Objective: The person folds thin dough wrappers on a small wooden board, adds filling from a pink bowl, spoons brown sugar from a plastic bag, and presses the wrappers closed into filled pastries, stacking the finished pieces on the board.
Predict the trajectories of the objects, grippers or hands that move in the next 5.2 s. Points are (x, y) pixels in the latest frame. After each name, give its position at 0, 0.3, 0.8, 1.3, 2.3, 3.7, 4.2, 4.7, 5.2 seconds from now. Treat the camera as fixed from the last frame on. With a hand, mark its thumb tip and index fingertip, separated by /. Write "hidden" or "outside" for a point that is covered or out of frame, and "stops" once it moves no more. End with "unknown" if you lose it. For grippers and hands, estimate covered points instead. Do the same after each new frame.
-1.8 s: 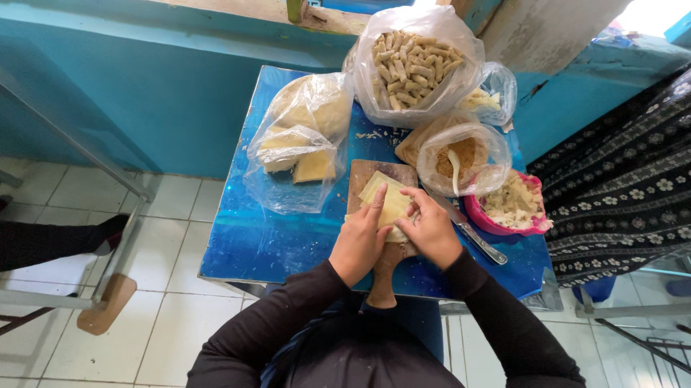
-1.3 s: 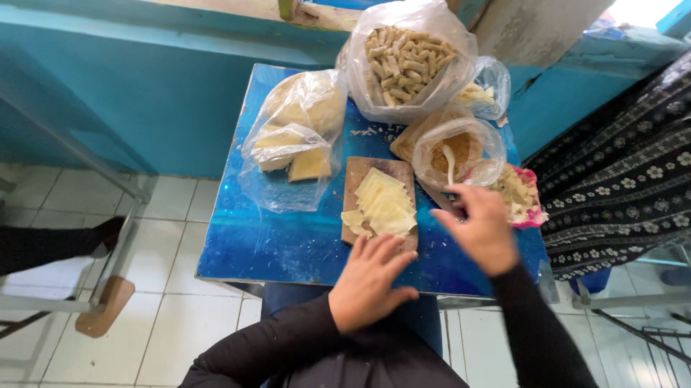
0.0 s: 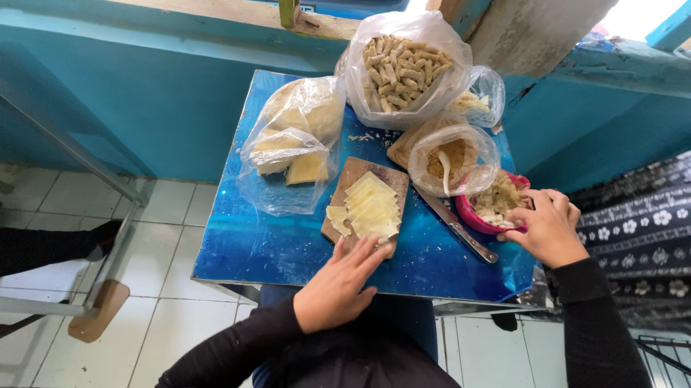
left hand: (370, 293)/(388, 246) (378, 231)/(377, 188) (363, 219)/(357, 184) stops
right hand: (502, 242)/(511, 225) (502, 240)/(514, 217) (415, 233)/(386, 211) (419, 216)/(393, 204) (428, 237)/(380, 224) (413, 206)/(375, 194) (399, 203)/(366, 188) (393, 181)/(370, 162) (409, 244)/(388, 232)

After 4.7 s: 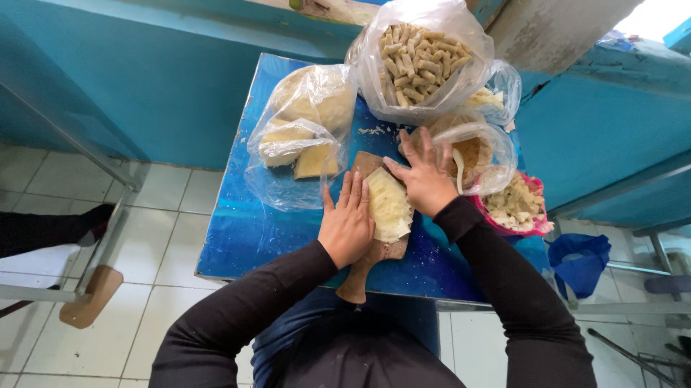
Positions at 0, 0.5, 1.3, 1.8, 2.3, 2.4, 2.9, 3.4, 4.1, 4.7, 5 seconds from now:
small dough wrapper scraps: hidden hidden hidden hidden hidden hidden (345, 217) (348, 219) (373, 224) (376, 229) (366, 233)
left hand: (370, 218)/(362, 182) (370, 216)/(363, 182) (368, 218)/(360, 183) (369, 218)/(361, 182) (366, 214)/(360, 182) (364, 213)/(359, 182) (334, 231)/(337, 219) (343, 210)/(340, 208) (373, 231)/(369, 226) (377, 235)/(371, 230) (374, 239)/(368, 233)
right hand: (400, 176)/(377, 155) (414, 241)/(393, 229) (412, 188)/(373, 182) (402, 176)/(375, 160) (390, 247)/(378, 216) (399, 253)/(385, 231) (386, 252)/(384, 226) (385, 254)/(383, 230) (385, 233)/(389, 197) (384, 234)/(388, 203) (391, 225)/(401, 197)

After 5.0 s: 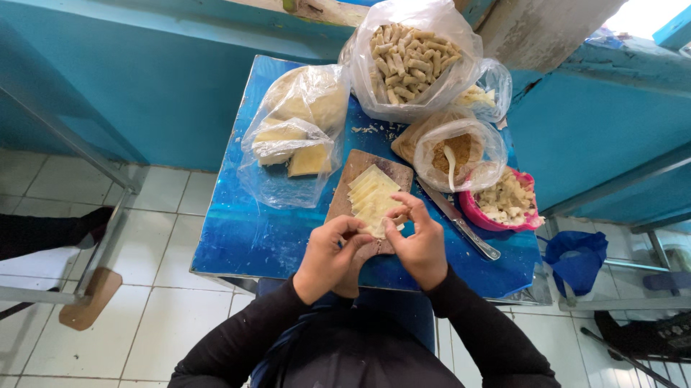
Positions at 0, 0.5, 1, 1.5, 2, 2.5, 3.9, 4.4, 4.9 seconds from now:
white plastic spoon: (451, 165) (451, 165) (451, 165) (451, 165) (451, 161) (466, 145) (473, 152) (427, 200) (395, 227)
left hand: (369, 236)/(363, 230) (356, 223)/(349, 216) (384, 246)/(369, 232) (373, 242)/(373, 230) (372, 241)/(374, 229) (361, 223)/(358, 217) (347, 222)/(348, 217) (355, 219)/(349, 216) (360, 216)/(355, 215)
right hand: (386, 222)/(395, 194) (375, 223)/(388, 187) (381, 223)/(391, 190) (453, 184)/(464, 171) (447, 190)/(453, 171) (470, 140)/(475, 135) (478, 145)/(479, 152) (453, 207)/(445, 203) (426, 250)/(410, 233)

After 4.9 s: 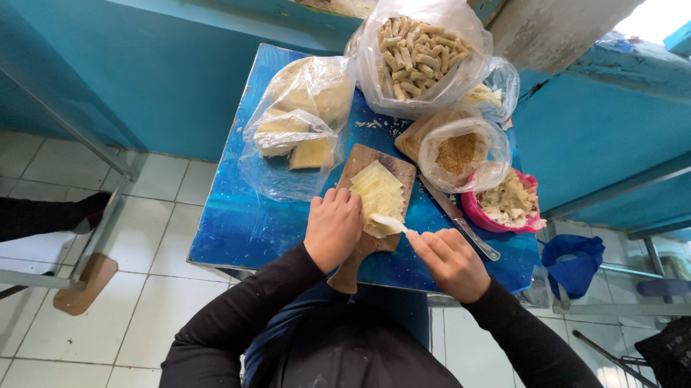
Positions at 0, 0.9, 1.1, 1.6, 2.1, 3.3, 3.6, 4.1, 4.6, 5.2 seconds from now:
white plastic spoon: (395, 224) (474, 157) stops
left hand: (359, 212)/(354, 211) (365, 222)/(373, 215) (363, 226)/(371, 213) (365, 227)/(379, 211) (366, 228)/(366, 228) (374, 223)/(368, 219) (369, 218)/(369, 214) (371, 221)/(368, 215) (375, 220)/(368, 215) (367, 221)/(368, 212)
right hand: (425, 249)/(409, 231) (401, 225)/(408, 224) (390, 232)/(396, 230) (382, 228)/(390, 214) (397, 235)/(392, 220) (385, 228)/(391, 228) (385, 221)/(387, 215) (382, 222)/(380, 219) (384, 217)/(385, 217) (385, 224)/(381, 215)

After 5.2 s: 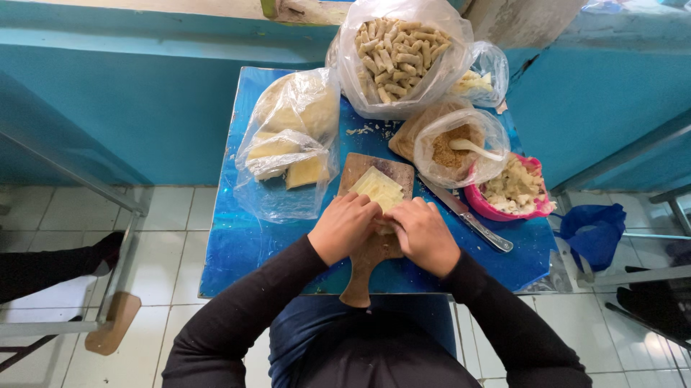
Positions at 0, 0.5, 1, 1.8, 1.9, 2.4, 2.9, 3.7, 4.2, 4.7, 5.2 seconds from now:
thin dough wrapper: (383, 216) (385, 215) (383, 210) (379, 205) (377, 204) (390, 193) (405, 193) hidden hidden hidden hidden
small dough wrapper scraps: hidden hidden hidden hidden hidden hidden hidden (345, 226) (341, 226) (374, 216) hidden
left hand: (374, 226)/(374, 217) (368, 221)/(374, 217) (369, 216)/(371, 213) (367, 213)/(374, 207) (369, 211)/(373, 191) (377, 209)/(381, 190) (383, 206)/(373, 181) (333, 223)/(340, 218) (334, 229)/(333, 214) (379, 219)/(376, 206) (372, 213)/(370, 210)
right hand: (393, 227)/(387, 219) (391, 217)/(390, 215) (391, 214)/(387, 210) (396, 217)/(382, 204) (395, 215)/(381, 202) (396, 198)/(393, 182) (413, 185)/(412, 182) (524, 185)/(520, 179) (489, 161)/(485, 150) (464, 130)/(466, 127) (504, 135)/(495, 136)

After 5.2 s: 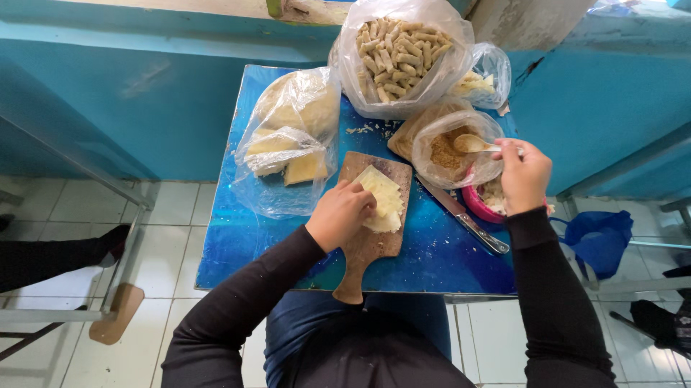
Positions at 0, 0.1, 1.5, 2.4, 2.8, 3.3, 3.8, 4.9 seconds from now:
white plastic spoon: (482, 147) (483, 149) (405, 205) (467, 153) stops
left hand: (371, 213)/(369, 210) (371, 215)/(372, 213) (362, 213)/(354, 211) (362, 216)/(358, 210) (366, 213)/(365, 211) (375, 210)/(374, 195) (376, 211)/(379, 198) (376, 229)/(379, 217)
right hand: (505, 138)/(496, 139) (512, 143)/(502, 143) (430, 203)/(420, 201) (411, 214)/(420, 213) (395, 222)/(404, 222) (392, 218)/(395, 205) (398, 212)/(392, 197) (395, 220)/(396, 217)

